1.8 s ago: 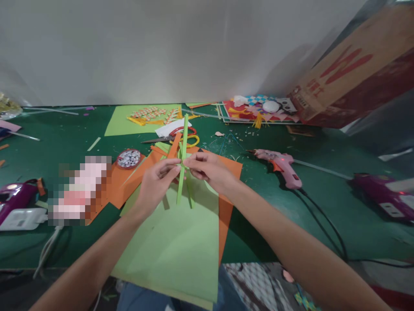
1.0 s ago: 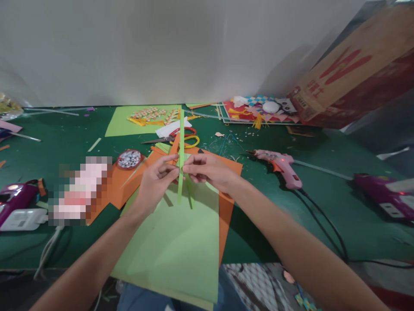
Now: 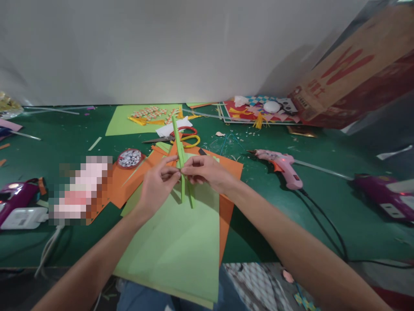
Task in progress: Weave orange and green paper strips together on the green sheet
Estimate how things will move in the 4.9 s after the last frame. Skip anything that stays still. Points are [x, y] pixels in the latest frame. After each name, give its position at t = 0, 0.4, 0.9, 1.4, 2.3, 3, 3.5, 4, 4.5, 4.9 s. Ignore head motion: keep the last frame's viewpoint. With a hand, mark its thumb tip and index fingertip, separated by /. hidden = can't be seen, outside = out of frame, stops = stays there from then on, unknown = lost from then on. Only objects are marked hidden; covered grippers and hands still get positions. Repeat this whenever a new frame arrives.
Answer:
light green paper strip: [180, 158] [181, 156] [184, 154] [184, 155] [184, 161] [185, 162] [184, 164] [184, 168] [182, 176] [182, 182]
right hand: [178, 173]/[186, 172] [178, 174]/[187, 172] [179, 171]/[189, 170] [178, 173]/[189, 171] [179, 171]/[190, 172] [179, 172]/[191, 172] [179, 176]/[190, 173] [180, 171]/[193, 171] [179, 169]/[191, 171] [184, 165]/[196, 168]

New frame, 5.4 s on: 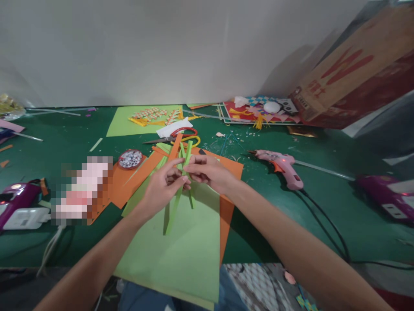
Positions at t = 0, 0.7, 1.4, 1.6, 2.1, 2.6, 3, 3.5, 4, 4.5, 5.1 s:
light green paper strip: [180, 187] [179, 190] [178, 196] [178, 196] [178, 202] [175, 209] [174, 212] [173, 218] [172, 207] [172, 194] [176, 186]
right hand: [182, 168]/[192, 170] [181, 169]/[196, 171] [179, 170]/[193, 171] [178, 174]/[194, 173] [180, 170]/[194, 171] [180, 171]/[193, 171] [180, 170]/[196, 171] [181, 170]/[194, 171] [185, 162]/[199, 165] [184, 160]/[201, 165] [181, 166]/[195, 171]

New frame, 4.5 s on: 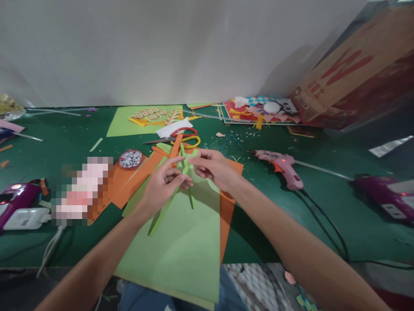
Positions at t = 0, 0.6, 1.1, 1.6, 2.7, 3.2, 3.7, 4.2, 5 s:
light green paper strip: [173, 194] [177, 187] [180, 177] [183, 173] [195, 155] [204, 146] [193, 158] [190, 164] [186, 170]
right hand: [185, 160]/[201, 165] [181, 166]/[195, 172] [182, 164]/[196, 170] [181, 165]/[194, 171] [182, 166]/[194, 170] [191, 156]/[210, 161] [181, 172]/[194, 173] [183, 168]/[195, 172] [183, 164]/[196, 169]

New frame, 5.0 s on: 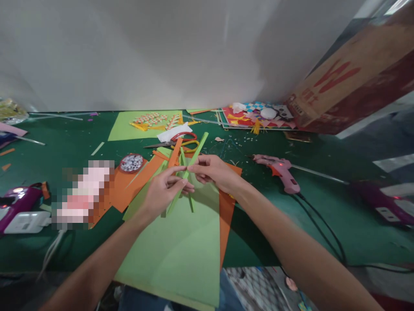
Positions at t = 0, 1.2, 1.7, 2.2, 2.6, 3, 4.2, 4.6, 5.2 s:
light green paper strip: [187, 174] [182, 188] [176, 207] [169, 210] [172, 198] [177, 188] [184, 175] [188, 170] [198, 157]
left hand: [192, 178]/[188, 169] [196, 179]/[191, 187] [193, 177]/[192, 185] [192, 178]/[191, 186] [190, 175]/[189, 183] stops
right hand: [184, 168]/[197, 173] [188, 164]/[202, 169] [185, 169]/[200, 173] [187, 166]/[197, 171] [185, 171]/[197, 174] [183, 172]/[194, 176] [185, 170]/[197, 175] [184, 171]/[195, 177] [190, 162]/[202, 168]

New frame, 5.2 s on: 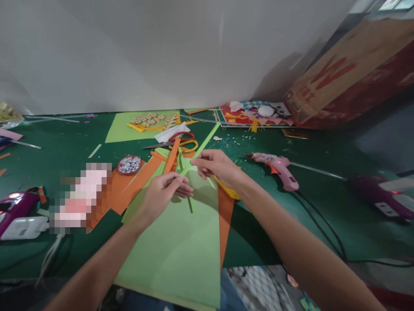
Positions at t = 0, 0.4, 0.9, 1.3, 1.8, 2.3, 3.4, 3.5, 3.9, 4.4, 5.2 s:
light green paper strip: [195, 157] [192, 161] [204, 150] [189, 168] [191, 169] [182, 187] [192, 159] [195, 156] [203, 150] [187, 169] [188, 176]
orange paper strip: [170, 162] [170, 162] [170, 162] [170, 162] [170, 162] [170, 162] [170, 162] [170, 162] [170, 162] [170, 165] [185, 152]
left hand: [188, 175]/[189, 183] [188, 175]/[188, 184] [187, 176]/[188, 183] [188, 178]/[185, 189] [190, 179]/[189, 189] [192, 183]/[189, 195] [190, 178]/[189, 190] [190, 179]/[189, 190] [156, 161]/[159, 166] [165, 176]/[165, 168] [178, 172]/[174, 164]
right hand: [187, 163]/[199, 168] [185, 164]/[198, 170] [199, 151]/[214, 158] [181, 174]/[196, 176] [192, 156]/[208, 162] [193, 154]/[208, 162] [181, 166]/[195, 174] [187, 157]/[201, 167] [197, 144]/[210, 159] [181, 173]/[199, 178] [178, 168]/[189, 176]

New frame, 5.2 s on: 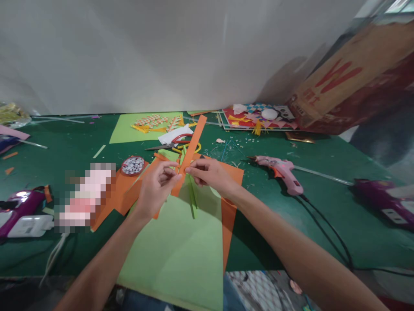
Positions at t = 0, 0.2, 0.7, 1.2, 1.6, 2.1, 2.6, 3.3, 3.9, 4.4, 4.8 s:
narrow green paper strip: [190, 187] [190, 187] [184, 186] [182, 187] [178, 189] [182, 178] stops
orange paper strip: [190, 154] [205, 139] [215, 139] [187, 165] [193, 168] stops
yellow utility knife: [228, 186] [228, 186] [228, 186] [228, 186] [228, 186] [224, 176] [243, 188] [231, 217] [229, 227] stops
left hand: [182, 174]/[178, 166] [186, 179]/[184, 177] [190, 194]/[193, 191] [177, 178]/[178, 171] [186, 187]/[183, 183] [195, 195]/[197, 185] [193, 195]/[198, 194] [197, 195]/[200, 194] stops
right hand: [183, 170]/[192, 178] [199, 150]/[207, 160] [211, 140]/[218, 152] [194, 169]/[193, 170] [196, 170]/[190, 167] [214, 174]/[215, 165] [248, 194]/[229, 178] [239, 225]/[218, 211] [233, 235]/[215, 218] stops

